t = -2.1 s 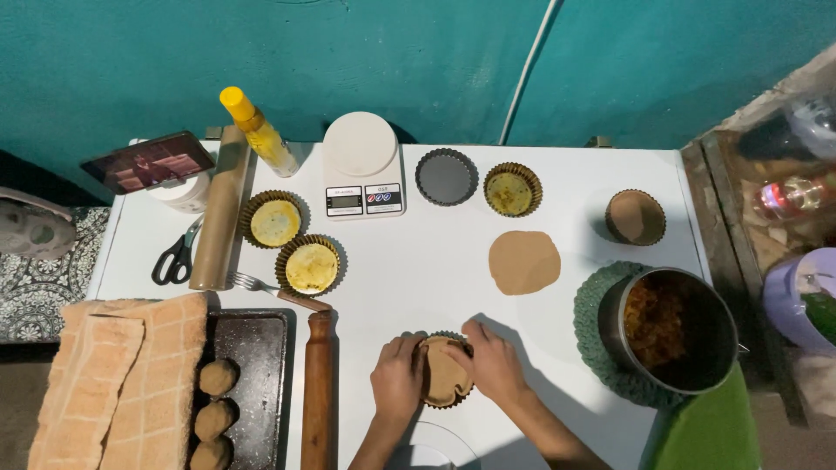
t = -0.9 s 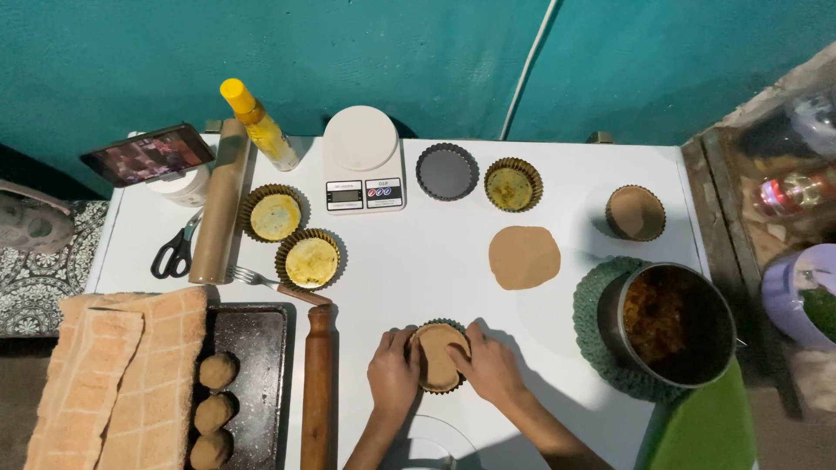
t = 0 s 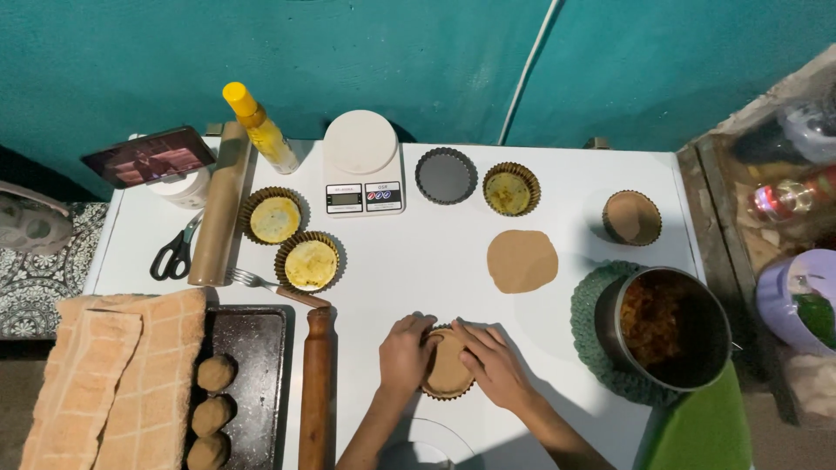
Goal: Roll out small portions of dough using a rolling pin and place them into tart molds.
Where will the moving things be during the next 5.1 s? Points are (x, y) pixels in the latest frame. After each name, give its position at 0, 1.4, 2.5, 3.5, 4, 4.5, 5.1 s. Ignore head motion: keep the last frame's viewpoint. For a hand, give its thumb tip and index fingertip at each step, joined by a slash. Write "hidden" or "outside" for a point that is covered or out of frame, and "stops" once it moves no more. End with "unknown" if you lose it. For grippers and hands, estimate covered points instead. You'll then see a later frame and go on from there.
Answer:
fluted tart mold lined with dough: (444, 363) (448, 366) (446, 369) (450, 372) (449, 373) stops
left hand: (435, 336)/(430, 321) (441, 336)/(441, 326) (430, 343)/(439, 327) (438, 351)/(442, 331) (458, 343)/(455, 336) (456, 350)/(453, 338) (439, 355)/(440, 335)
right hand: (462, 354)/(456, 321) (456, 336)/(457, 319) (452, 352)/(464, 334) (459, 340)/(460, 330) (468, 337)/(464, 337) (462, 354)/(458, 337) (449, 354)/(453, 339)

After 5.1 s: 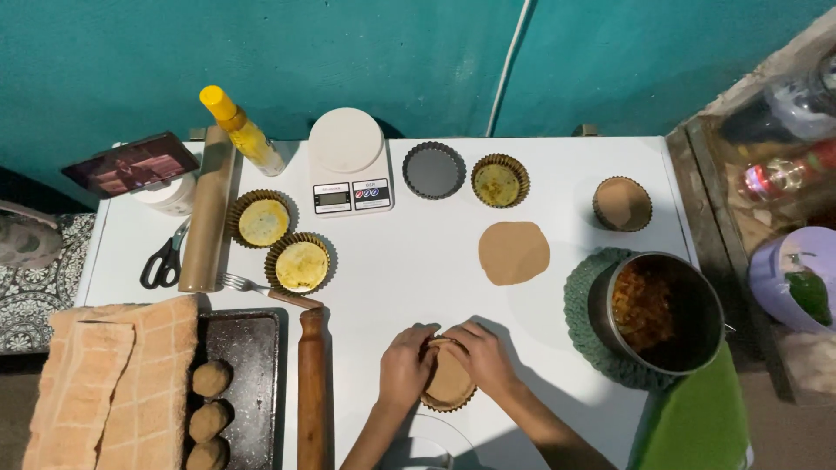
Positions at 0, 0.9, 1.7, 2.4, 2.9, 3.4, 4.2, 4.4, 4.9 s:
fluted tart mold lined with dough: (444, 373) (445, 366) (438, 383) (422, 383) (430, 384) (431, 385) (422, 382) (426, 385) (428, 376)
left hand: (434, 349)/(434, 330) (427, 345)/(423, 334) (396, 354)/(448, 348) (374, 354)/(433, 338) (381, 354)/(440, 339) (380, 355)/(440, 340) (368, 361)/(420, 330) (373, 363)/(425, 332) (370, 385)/(422, 353)
right hand: (444, 349)/(448, 333) (449, 361)/(481, 354) (454, 350)/(462, 346) (447, 398)/(446, 332) (447, 351)/(451, 326) (448, 352)/(451, 334) (442, 353)/(469, 361) (446, 348)/(473, 363) (454, 352)/(474, 357)

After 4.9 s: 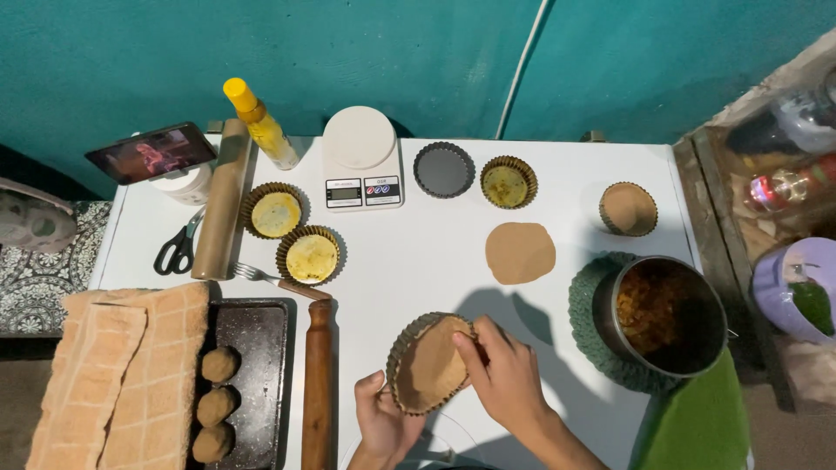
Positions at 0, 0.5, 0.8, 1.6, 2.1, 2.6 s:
fluted tart mold lined with dough: (431, 363) (437, 370) (421, 359) (416, 351) stops
left hand: (374, 371)/(425, 342) (390, 372)/(425, 323) (366, 353)/(411, 314) (363, 324)/(418, 312) (362, 324)/(421, 314) (369, 326)/(421, 316)
right hand: (458, 339)/(478, 345) (456, 336)/(476, 341) (459, 341)/(476, 328) (445, 401)/(436, 385) (423, 406)/(408, 392) (413, 413)/(395, 386)

